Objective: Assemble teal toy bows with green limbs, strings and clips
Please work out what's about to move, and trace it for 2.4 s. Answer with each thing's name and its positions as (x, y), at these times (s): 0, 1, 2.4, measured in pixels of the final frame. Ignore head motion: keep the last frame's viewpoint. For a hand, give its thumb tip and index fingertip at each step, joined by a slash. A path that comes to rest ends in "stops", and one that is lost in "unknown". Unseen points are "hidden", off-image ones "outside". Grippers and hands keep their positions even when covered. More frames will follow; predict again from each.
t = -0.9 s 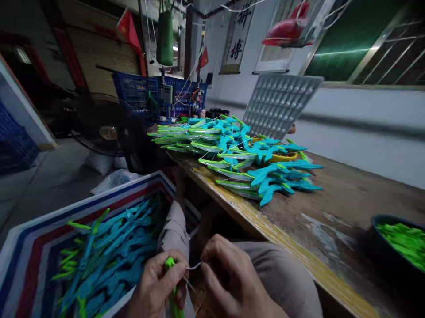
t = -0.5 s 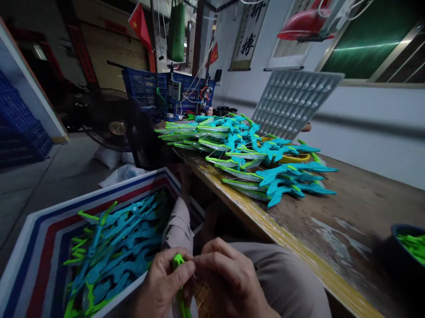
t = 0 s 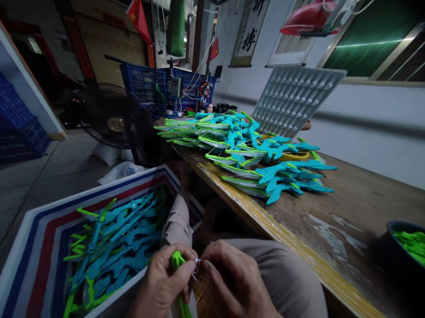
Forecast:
teal toy bow with green limbs: (183, 305) (182, 308) (186, 315)
white bow string: (197, 263) (194, 268) (193, 272)
right hand: (209, 263)/(205, 274) (204, 271)/(201, 278) (202, 266)/(199, 277)

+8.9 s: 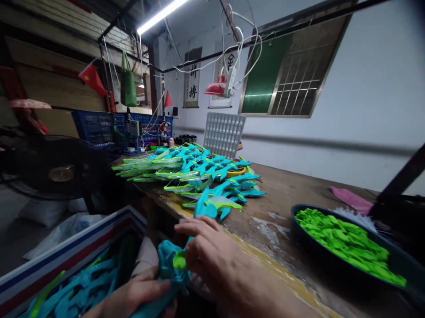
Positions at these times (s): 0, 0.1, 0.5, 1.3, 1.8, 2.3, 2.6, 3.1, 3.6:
teal toy bow with green limbs: (173, 269) (185, 275) (190, 236) (181, 263) (184, 271) (191, 279) (201, 280) (195, 285) (193, 301)
small green clip: (179, 261) (179, 246) (198, 215) (187, 272) (191, 274) (201, 284) (209, 284) (200, 292) hidden
left hand: (178, 279)/(173, 304) (185, 283)/(182, 317) (171, 272)/(178, 251) (182, 270)/(182, 248) (188, 280)/(182, 252) (199, 292)/(191, 263) (207, 290)/(202, 267) (203, 296)/(202, 265) outside/(206, 285)
right hand: (195, 254)/(190, 267) (189, 250)/(188, 259) (199, 219)/(198, 220) (187, 267)/(191, 272) (190, 275)/(195, 245) (203, 282)/(202, 263) (209, 284)/(208, 263) (207, 294)/(200, 293) outside

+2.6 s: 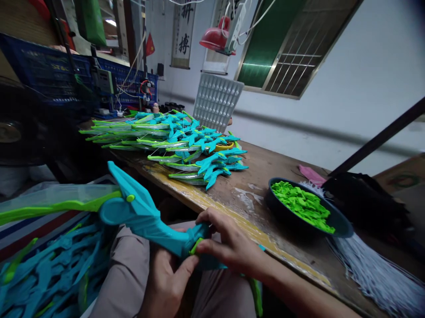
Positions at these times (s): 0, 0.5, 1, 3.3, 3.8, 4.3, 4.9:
teal toy bow with green limbs: (187, 243) (182, 248) (180, 262) (99, 226) (52, 247) outside outside
small green clip: (196, 246) (188, 256) hidden hidden hidden hidden hidden
small green clip: hidden hidden hidden hidden hidden (122, 251) outside
left hand: (193, 251)/(188, 231) (190, 256)/(188, 230) (188, 281)/(192, 246) (109, 207)/(120, 207) (40, 233)/(59, 222) (12, 292)/(1, 288) outside
right hand: (196, 246)/(196, 228) (195, 257)/(188, 257) (187, 284)/(187, 280) unknown

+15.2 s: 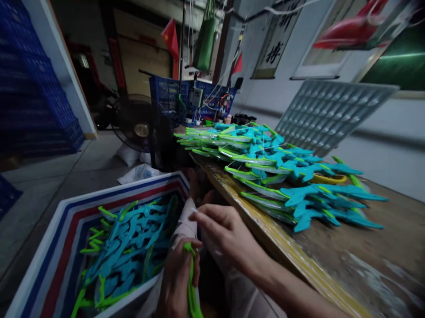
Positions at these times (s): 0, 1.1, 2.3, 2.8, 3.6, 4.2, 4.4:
teal toy bow with green limbs: (193, 296) outside (180, 280) (180, 300) (190, 309) (195, 310) (194, 310)
white bow string: hidden hidden (190, 262) (190, 277) (200, 282) (209, 285) (209, 284)
left hand: (187, 246)/(194, 246) (122, 293)/(152, 300) (171, 253)/(185, 249) (186, 261)/(186, 274) (202, 268)/(197, 279) (203, 276)/(201, 289) (203, 272)/(201, 284)
right hand: (201, 219)/(200, 232) outside unknown

